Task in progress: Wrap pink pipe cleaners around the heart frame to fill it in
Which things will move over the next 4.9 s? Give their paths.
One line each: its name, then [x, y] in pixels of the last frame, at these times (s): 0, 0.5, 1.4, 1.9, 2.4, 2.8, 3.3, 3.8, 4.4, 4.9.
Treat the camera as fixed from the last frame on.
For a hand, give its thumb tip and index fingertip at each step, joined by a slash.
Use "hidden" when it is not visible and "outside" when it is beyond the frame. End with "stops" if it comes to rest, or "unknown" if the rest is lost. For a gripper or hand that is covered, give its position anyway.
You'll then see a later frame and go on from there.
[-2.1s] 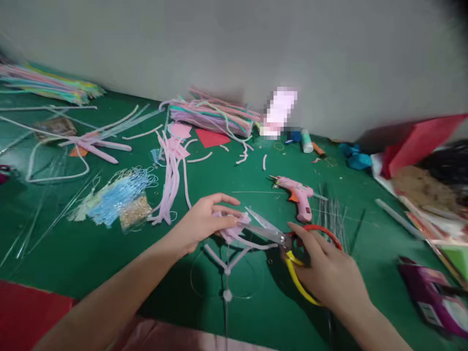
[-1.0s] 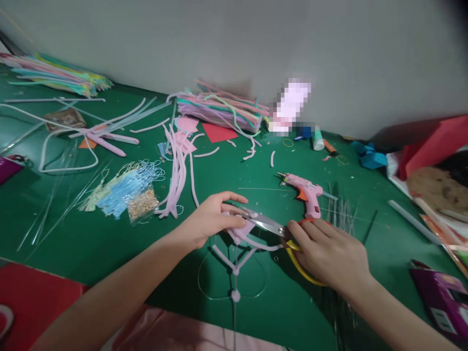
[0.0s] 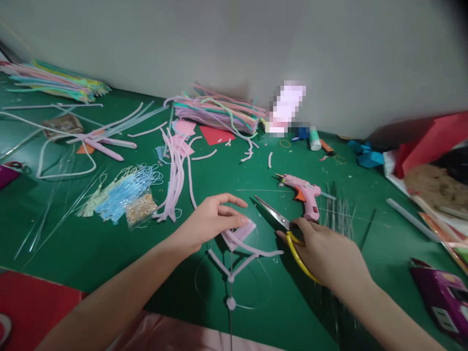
red and yellow handled scissors: [290, 232] [287, 229] [266, 208] [266, 208] [266, 208] [266, 208] [266, 208] [266, 208] [266, 208] [290, 232]
heart frame with pink pipe cleaners: [233, 260] [233, 260] [251, 263] [245, 262] [245, 264] [243, 265] [244, 265] [248, 263] [250, 255] [235, 245]
pink pipe cleaner piece: [256, 252] [257, 252] [266, 258] [251, 247] [247, 270] [242, 293] [268, 272] [295, 277] [283, 263] [247, 270]
left hand: [250, 220]/[246, 209] [250, 218]/[243, 209] [253, 226]/[256, 222] [244, 218]/[240, 224] [250, 219]/[241, 225] [249, 218]/[241, 226] [245, 213]/[240, 225] [247, 214]/[246, 225] [251, 219]/[246, 219] [246, 206]/[243, 204]
right hand: [285, 231]/[297, 231] [289, 230]/[291, 222] [278, 232]/[261, 228] [256, 237]/[247, 233] [250, 248]/[245, 243] [249, 246]/[243, 240] [254, 241]/[239, 233] [261, 233]/[244, 230] [284, 230]/[279, 214] [303, 246]/[294, 226]

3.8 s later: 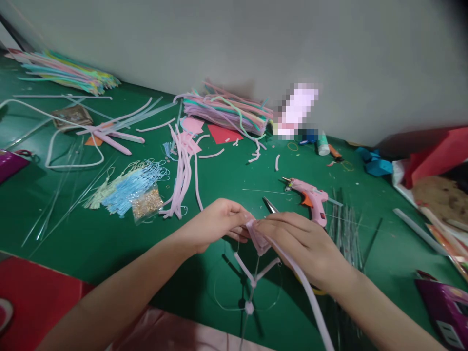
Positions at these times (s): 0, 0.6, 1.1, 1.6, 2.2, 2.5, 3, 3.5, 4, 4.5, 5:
red and yellow handled scissors: [272, 208] [272, 208] [297, 237] [340, 228] [319, 234] [322, 231] [321, 231] [316, 228] [305, 226] [297, 218] [293, 224]
heart frame with pink pipe cleaners: [257, 265] [257, 257] [243, 246] [245, 250] [249, 258] [251, 261] [249, 260] [251, 259] [247, 257] stops
pink pipe cleaner piece: [306, 283] [291, 268] [250, 270] [265, 274] [276, 281] [279, 284] [283, 282] [289, 278] [268, 220] [221, 154] [221, 154]
left hand: [257, 215]/[254, 227] [260, 221]/[255, 221] [256, 208]/[252, 205] [258, 219]/[257, 208] [263, 233]/[263, 218] [263, 233]/[267, 219] [263, 229]/[262, 215] [263, 230]/[262, 215] [261, 228]/[255, 215] [261, 221]/[257, 217] [260, 216]/[255, 221]
right hand: [272, 235]/[254, 231] [292, 234]/[288, 218] [309, 251]/[300, 230] [309, 250]/[338, 208] [328, 236]/[316, 217] [327, 234]/[322, 214] [336, 237]/[321, 217] [331, 223]/[318, 215] [309, 223]/[310, 222] [300, 222]/[309, 217] [295, 230]/[290, 222]

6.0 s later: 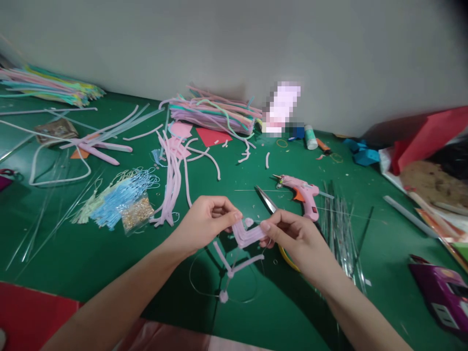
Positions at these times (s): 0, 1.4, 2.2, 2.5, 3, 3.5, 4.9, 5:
heart frame with pink pipe cleaners: [235, 257] [240, 253] [256, 242] [257, 238] [258, 250] [266, 239] [245, 261] [246, 261]
left hand: [247, 215]/[240, 223] [224, 189]/[225, 201] [63, 146]/[106, 175] [244, 226]/[248, 206] [267, 247]/[266, 244] [155, 148]/[156, 169] [255, 213]/[248, 224] [255, 212]/[248, 223]
right hand: [259, 225]/[265, 235] [265, 218]/[265, 228] [287, 208]/[287, 218] [289, 203]/[285, 213] [284, 206]/[279, 214] [295, 202]/[291, 211] [309, 192]/[302, 206] [287, 208]/[285, 209]

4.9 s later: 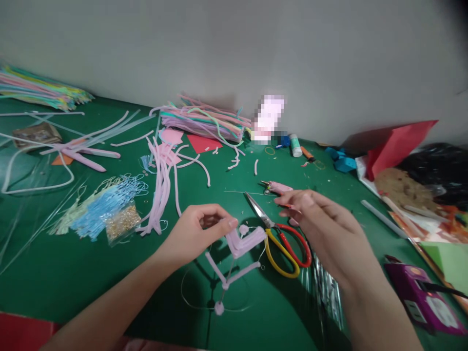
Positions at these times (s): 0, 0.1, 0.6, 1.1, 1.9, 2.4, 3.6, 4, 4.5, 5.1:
heart frame with pink pipe cleaners: [230, 268] [231, 268] [226, 260] [227, 258] [228, 255] [236, 269] [229, 260] [229, 263] [228, 258] [227, 246]
left hand: [240, 221]/[234, 231] [239, 220]/[234, 230] [232, 215]/[227, 223] [232, 213]/[226, 222] [227, 205]/[226, 214] [238, 217]/[235, 227] [229, 210]/[229, 221] [231, 215]/[226, 226] [234, 215]/[227, 224] [234, 221]/[227, 223]
right hand: [288, 200]/[283, 213] [269, 215]/[268, 216] [243, 225]/[244, 224] [257, 220]/[256, 222] [268, 224]/[259, 223] [245, 237]/[250, 229] [277, 217]/[270, 214] [240, 230]/[239, 234] [233, 231]/[233, 237] [230, 226]/[232, 236]

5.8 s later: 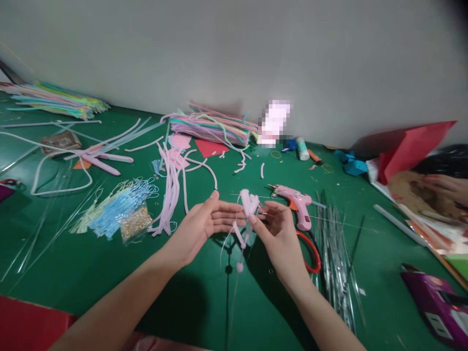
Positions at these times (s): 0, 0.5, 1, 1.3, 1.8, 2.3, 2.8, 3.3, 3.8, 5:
heart frame with pink pipe cleaners: [245, 234] [256, 231] [260, 236] [243, 241] [246, 248] [245, 251] [245, 254] [244, 255] [241, 250] [246, 256]
left hand: [220, 194]/[242, 211] [240, 212]/[266, 217] [241, 207]/[242, 210] [240, 210]/[237, 215] [250, 232]/[246, 233] [249, 230]/[248, 230] [249, 233]/[248, 232] [250, 238]/[251, 235] [242, 223]/[238, 225] [242, 222]/[240, 230]
right hand: [253, 216]/[261, 206] [263, 238]/[249, 203] [277, 219]/[260, 215] [254, 220]/[252, 225] [250, 222]/[247, 231] [252, 223]/[249, 232] [247, 223]/[246, 232] [241, 231]/[245, 234] [238, 241]/[240, 247] [241, 232]/[241, 246]

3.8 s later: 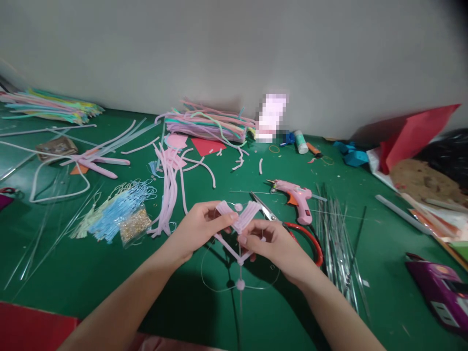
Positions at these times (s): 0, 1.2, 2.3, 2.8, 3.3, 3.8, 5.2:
left hand: [239, 220]/[236, 223] [240, 219]/[238, 227] [241, 216]/[236, 228] [243, 223]/[240, 226] [244, 223]/[240, 227] [244, 231]/[241, 231] [245, 230]/[242, 227]
right hand: [236, 239]/[240, 244] [239, 230]/[240, 243] [238, 234]/[239, 242] stops

